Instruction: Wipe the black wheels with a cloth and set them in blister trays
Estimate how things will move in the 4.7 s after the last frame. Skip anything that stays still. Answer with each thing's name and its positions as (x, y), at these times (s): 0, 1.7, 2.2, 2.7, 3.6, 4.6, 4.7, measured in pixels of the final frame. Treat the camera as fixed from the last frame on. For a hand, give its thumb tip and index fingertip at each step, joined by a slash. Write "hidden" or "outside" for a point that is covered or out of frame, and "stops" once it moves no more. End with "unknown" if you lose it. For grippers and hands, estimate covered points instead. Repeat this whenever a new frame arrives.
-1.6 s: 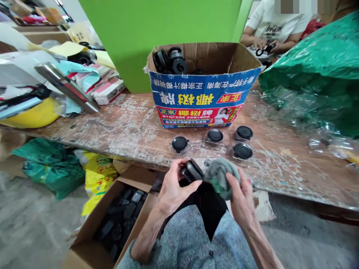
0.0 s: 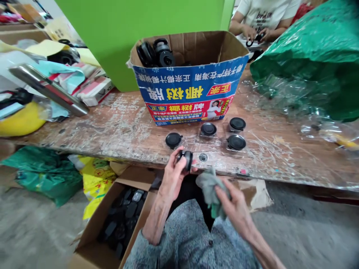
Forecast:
grey-green cloth: (211, 190) (252, 176) (332, 144) (285, 186) (219, 183) (238, 165) (238, 166)
black wheel: (185, 160) (245, 152) (178, 144) (195, 152) (182, 148) (165, 158) (150, 153)
clear blister tray: hidden hidden (322, 127) (258, 165) (202, 152) (166, 162) (152, 157)
left hand: (186, 159)/(185, 151) (242, 164)/(239, 141) (176, 144)/(175, 141) (199, 150)/(196, 144) (182, 146)/(180, 139) (172, 165)/(170, 150) (154, 157)/(150, 145)
right hand: (215, 185)/(207, 175) (250, 157)/(242, 148) (321, 122)/(337, 120) (280, 160)/(268, 160) (212, 177)/(211, 163) (232, 151)/(235, 143) (231, 154)/(234, 146)

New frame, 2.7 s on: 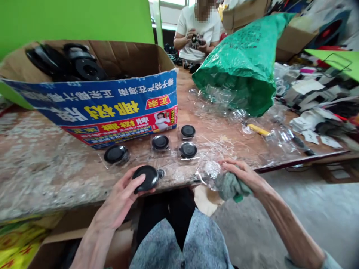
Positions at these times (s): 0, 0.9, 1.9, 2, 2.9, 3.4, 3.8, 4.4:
grey-green cloth: (231, 187) (176, 206) (196, 175) (196, 177) hidden hidden (192, 147) hidden
black wheel in blister tray: (115, 154) (115, 154) (115, 154) (115, 154) (95, 172) (66, 159) (49, 148) (49, 148)
black wheel in blister tray: (160, 142) (160, 142) (160, 142) (160, 142) (160, 142) (120, 162) (99, 164) (63, 161)
black wheel in blister tray: (188, 131) (188, 131) (188, 131) (188, 131) (188, 131) (188, 131) (184, 133) (137, 150)
black wheel in blister tray: (188, 150) (188, 150) (183, 153) (184, 156) (39, 167) outside stops
black wheel: (145, 178) (122, 181) (104, 199) (82, 197) outside outside stops
clear blister tray: (209, 173) (155, 175) (105, 204) (83, 204) outside outside stops
left hand: (147, 176)/(147, 167) (121, 179)/(123, 168) (117, 203)/(113, 185) (88, 201)/(80, 185) (56, 177)/(44, 164) (67, 170)/(61, 158) (105, 172)/(108, 157) unknown
right hand: (223, 164)/(217, 165) (167, 202)/(166, 185) (188, 163)/(191, 153) (187, 166)/(190, 157) (105, 191)/(103, 173) (128, 173)/(127, 152) (180, 140)/(182, 129) (158, 96)/(159, 73)

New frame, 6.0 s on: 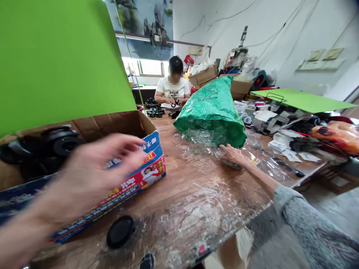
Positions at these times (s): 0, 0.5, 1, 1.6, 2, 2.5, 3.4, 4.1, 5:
grey-green cloth: (231, 162) (221, 188) (228, 199) (238, 214) (223, 162) (261, 195) (249, 173) (235, 230) hidden
clear blister tray: (218, 153) (194, 189) (193, 206) (193, 206) (198, 200) (183, 184) (173, 185) stops
clear blister tray: hidden hidden (183, 156) (167, 228) (166, 228) (165, 228) hidden hidden hidden
clear blister tray: hidden hidden (203, 133) (209, 192) (208, 189) (208, 189) (202, 194) (192, 189) (192, 189)
clear blister tray: hidden hidden hidden hidden (214, 157) (235, 187) (219, 189) stops
clear blister tray: hidden hidden hidden hidden hidden hidden (240, 156) (210, 210) (210, 211)
right hand: (222, 156)/(221, 146) (204, 177)/(201, 158) (210, 138)/(209, 139) (226, 182)/(223, 183) (217, 154)/(216, 150) (246, 180)/(248, 184) (244, 165)/(241, 163) (227, 216)/(219, 205) (273, 169)/(280, 162)

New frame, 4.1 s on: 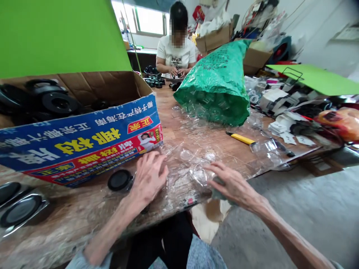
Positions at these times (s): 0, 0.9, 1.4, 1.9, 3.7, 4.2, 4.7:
grey-green cloth: (220, 190) hidden hidden outside hidden hidden (184, 251)
black wheel in blister tray: (120, 180) (120, 180) (121, 185) outside stops
clear blister tray: (200, 175) (172, 193) stops
clear blister tray: (270, 152) (267, 148) (240, 174) (185, 226) hidden hidden hidden
right hand: (215, 179)/(209, 171) (267, 147)/(275, 141) unknown

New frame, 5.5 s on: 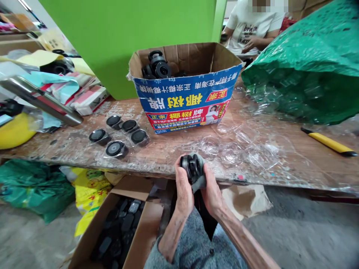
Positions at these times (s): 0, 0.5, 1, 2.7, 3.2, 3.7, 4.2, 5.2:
grey-green cloth: (208, 193) (189, 189) (192, 203) hidden hidden (219, 202) (210, 175) (199, 156)
black wheel: (190, 167) (176, 166) (178, 167) (156, 140) stops
black wheel: (159, 65) (159, 65) (159, 65) (159, 65) (162, 75) (166, 95) (197, 186) (189, 163)
left hand: (179, 167)/(185, 157) (169, 161)/(179, 161) (173, 164)/(178, 160) (136, 57)/(135, 53) (172, 75)/(157, 53) (164, 94)/(163, 82) (195, 190)/(190, 165) (186, 162)/(193, 161)

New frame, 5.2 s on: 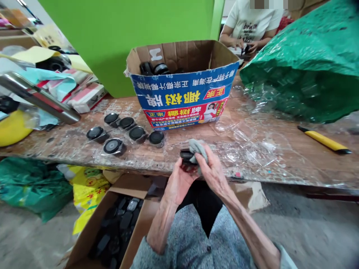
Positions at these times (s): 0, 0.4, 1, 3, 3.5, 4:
grey-green cloth: (198, 152) (200, 159) (215, 166) hidden hidden (214, 183)
black wheel: (188, 158) (185, 163) (189, 164) (200, 135) stops
black wheel: (160, 69) (160, 69) (160, 69) (160, 69) (159, 28) (201, 170)
left hand: (184, 157)/(192, 156) (182, 157)/(188, 152) (200, 173)/(187, 156) (153, 50)/(151, 51) (166, 34)/(156, 27) (208, 180)/(203, 162)
right hand: (201, 155)/(198, 144) (196, 162)/(190, 153) (211, 163)/(207, 155) unknown

